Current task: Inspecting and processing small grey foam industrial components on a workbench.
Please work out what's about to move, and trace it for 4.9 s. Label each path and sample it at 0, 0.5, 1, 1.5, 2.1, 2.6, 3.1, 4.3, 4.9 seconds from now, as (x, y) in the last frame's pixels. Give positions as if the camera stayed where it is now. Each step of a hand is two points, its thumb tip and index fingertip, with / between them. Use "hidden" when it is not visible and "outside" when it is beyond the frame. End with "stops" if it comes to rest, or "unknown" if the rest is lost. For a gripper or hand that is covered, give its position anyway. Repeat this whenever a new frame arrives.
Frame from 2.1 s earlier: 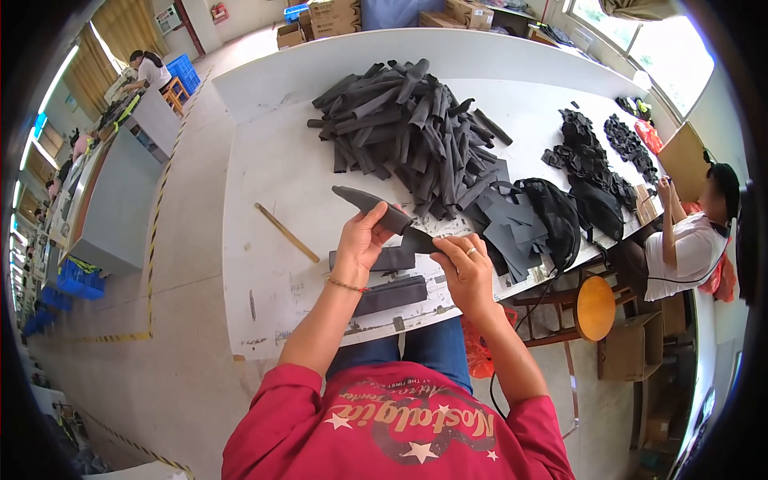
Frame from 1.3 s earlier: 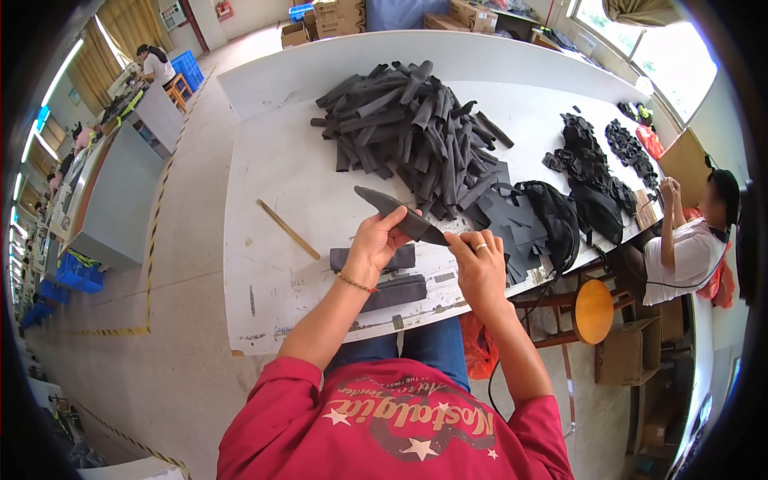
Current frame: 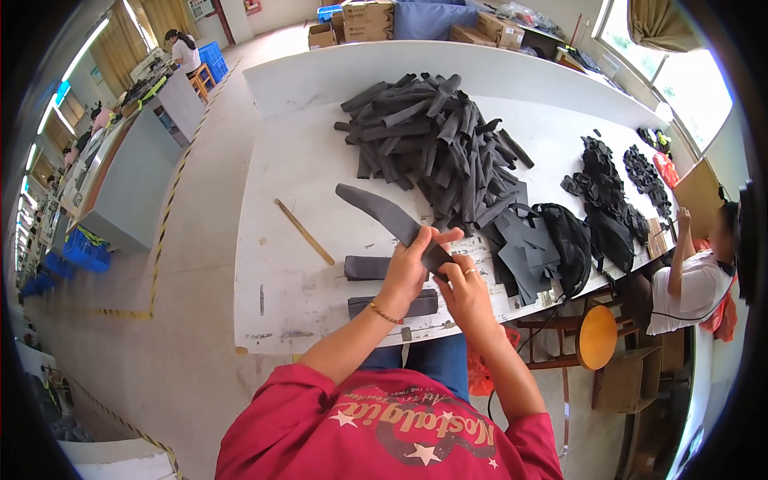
grey fabric sleeve: (394, 221) (403, 227) (400, 231) (403, 231) (406, 250) (387, 258) (381, 259) (388, 309) (396, 302)
left hand: (425, 226)/(437, 235) (421, 220)/(441, 220) (424, 232)/(442, 234) (411, 217)/(436, 212) (368, 224)/(386, 216) (373, 239)/(392, 225) (372, 241)/(389, 241) (370, 309)/(364, 303) (392, 315)/(395, 296)
right hand: (440, 281)/(445, 270) (448, 269)/(454, 265) (439, 269)/(444, 265) (458, 259)/(459, 258) (453, 256)/(445, 257) (433, 269)/(430, 264) (422, 274)/(425, 271) (433, 301)/(437, 302) (424, 296)/(433, 290)

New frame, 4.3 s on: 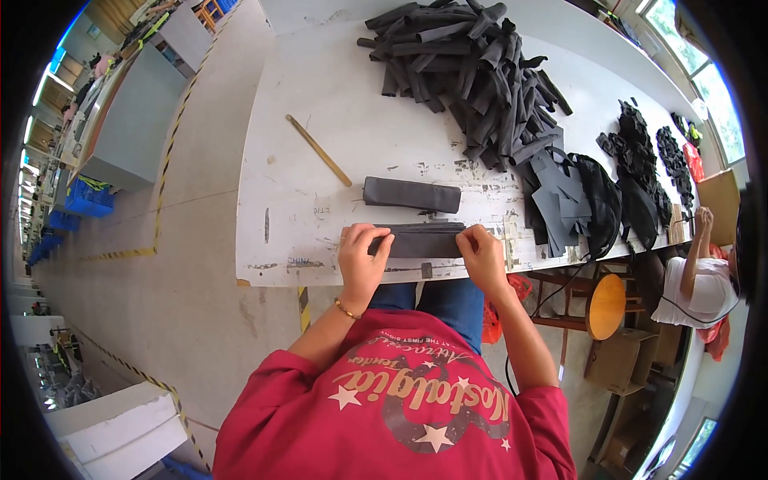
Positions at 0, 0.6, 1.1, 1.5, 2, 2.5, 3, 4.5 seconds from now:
grey fabric sleeve: (410, 242) (419, 235) (423, 234) stops
grey fabric sleeve: hidden hidden (535, 151) (511, 168) (497, 188) (493, 192) (502, 191) (485, 221)
left hand: (389, 240)/(384, 233) (412, 249)/(418, 228) (416, 258)/(423, 230) (478, 167)/(475, 158) (492, 195)/(496, 182) (477, 189)/(483, 185) (484, 199)/(486, 191) (481, 213)/(487, 218)
right hand: (460, 238)/(464, 240) (448, 231)/(459, 226) (506, 164)/(523, 166) (497, 205)/(500, 200) (550, 198)/(556, 191) (560, 196)/(562, 199) (553, 201)/(552, 196) (509, 193)/(518, 170)

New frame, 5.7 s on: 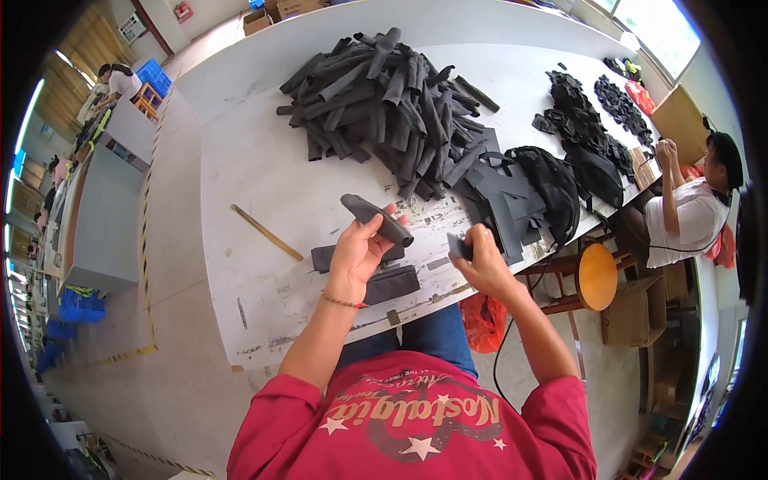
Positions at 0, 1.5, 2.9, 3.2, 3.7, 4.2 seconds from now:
grey fabric sleeve: (377, 221) (365, 220) (335, 214) (331, 217) stops
left hand: (377, 213)/(380, 208) (409, 218)/(412, 199) (382, 219)/(401, 216) (339, 202)/(362, 194) (351, 214)/(373, 203) (354, 210)/(376, 200)
right hand: (456, 259)/(471, 242) (410, 255)/(424, 233) (403, 249)/(403, 246) (405, 255)/(407, 248) (401, 251)/(402, 245) (395, 247)/(396, 241)

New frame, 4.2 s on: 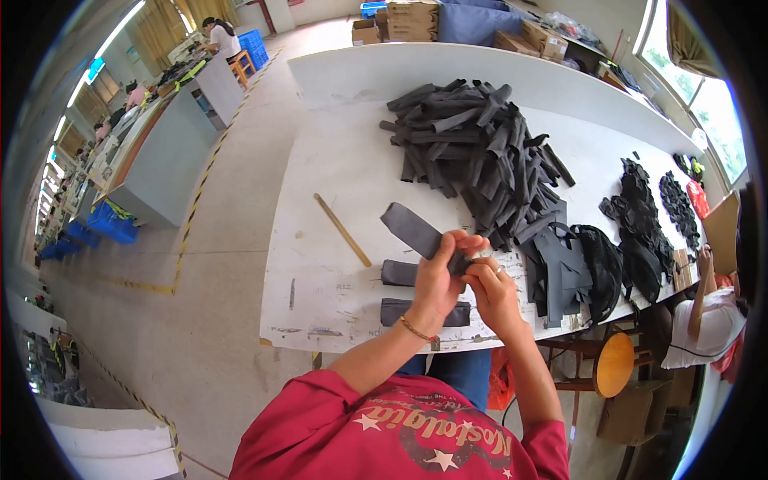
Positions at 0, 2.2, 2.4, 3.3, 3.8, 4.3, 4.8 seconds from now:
grey fabric sleeve: (424, 238) (427, 275) stops
grey fabric sleeve: hidden hidden hidden (442, 199) (443, 224) (449, 228) (450, 228)
flat dark insert strip: hidden hidden hidden (547, 281) (506, 285) (500, 276) (512, 278)
left hand: (445, 237)/(465, 235) (403, 214)/(400, 208) (447, 121)/(444, 117) (441, 210)/(445, 203) (447, 229)/(448, 225) (455, 227)/(458, 227) (474, 248)/(460, 232)
right hand: (467, 279)/(471, 275) (523, 282)/(529, 278) (556, 303)/(561, 302) (550, 289)/(552, 284) (502, 299)/(513, 278) (503, 291)/(498, 270) (495, 286)/(499, 257)

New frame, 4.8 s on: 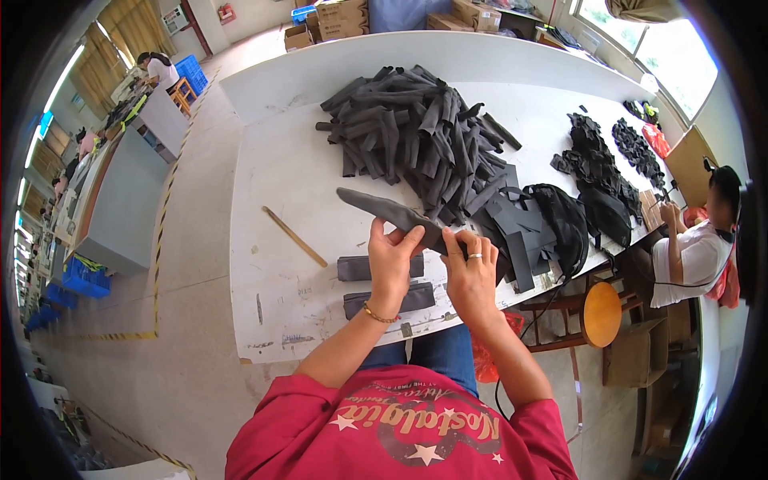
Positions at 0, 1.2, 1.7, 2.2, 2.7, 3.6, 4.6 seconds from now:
grey fabric sleeve: (394, 214) (379, 224) (375, 234) (381, 230) (387, 258) (385, 302) (398, 300)
left hand: (421, 228)/(405, 215) (395, 212)/(414, 209) (399, 227)/(418, 225) (392, 219)/(413, 213) (351, 238)/(362, 234) (359, 301)/(350, 298) (423, 141)/(425, 144)
right hand: (451, 262)/(447, 231) (436, 265)/(442, 260) (427, 263)/(431, 257) (433, 245)/(428, 244) (438, 257)/(432, 256) (419, 294)/(432, 284) (516, 265)/(519, 259)

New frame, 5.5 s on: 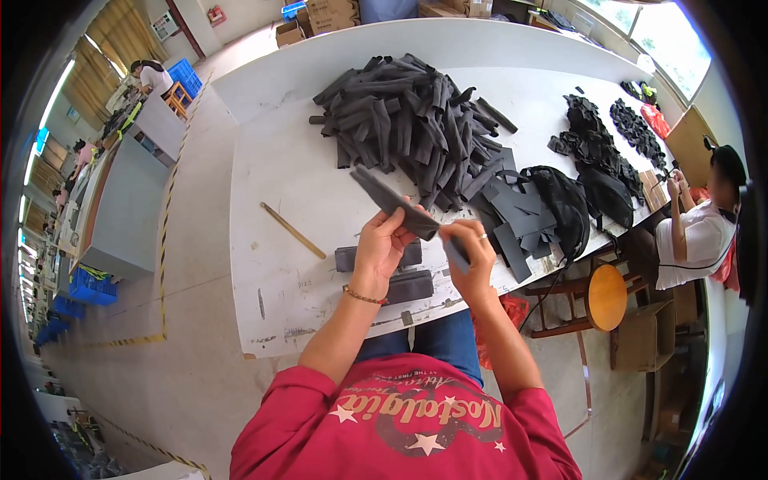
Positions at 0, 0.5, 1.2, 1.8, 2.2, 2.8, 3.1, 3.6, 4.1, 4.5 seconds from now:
grey fabric sleeve: (395, 203) (384, 209) (371, 211) (374, 212) (375, 212) (362, 210) stops
flat dark insert strip: (457, 252) (439, 232) (442, 245) (434, 238) (428, 227) hidden hidden hidden hidden hidden
left hand: (399, 205)/(408, 200) (389, 206)/(396, 206) (370, 202)/(379, 203) (378, 203)/(384, 204) (382, 205)/(387, 205) (396, 210)/(409, 211) (396, 209)/(414, 213) (370, 190)/(390, 185) (380, 202)/(399, 193) (373, 197)/(395, 186)
right hand: (449, 237)/(448, 229) (435, 236)/(444, 214) (439, 263)/(450, 225) (434, 247)/(441, 232) (433, 236)/(438, 225) (412, 259)/(418, 241) (415, 256)/(418, 245) (431, 243)/(433, 237) (425, 239)/(426, 233) (418, 239)/(421, 232)

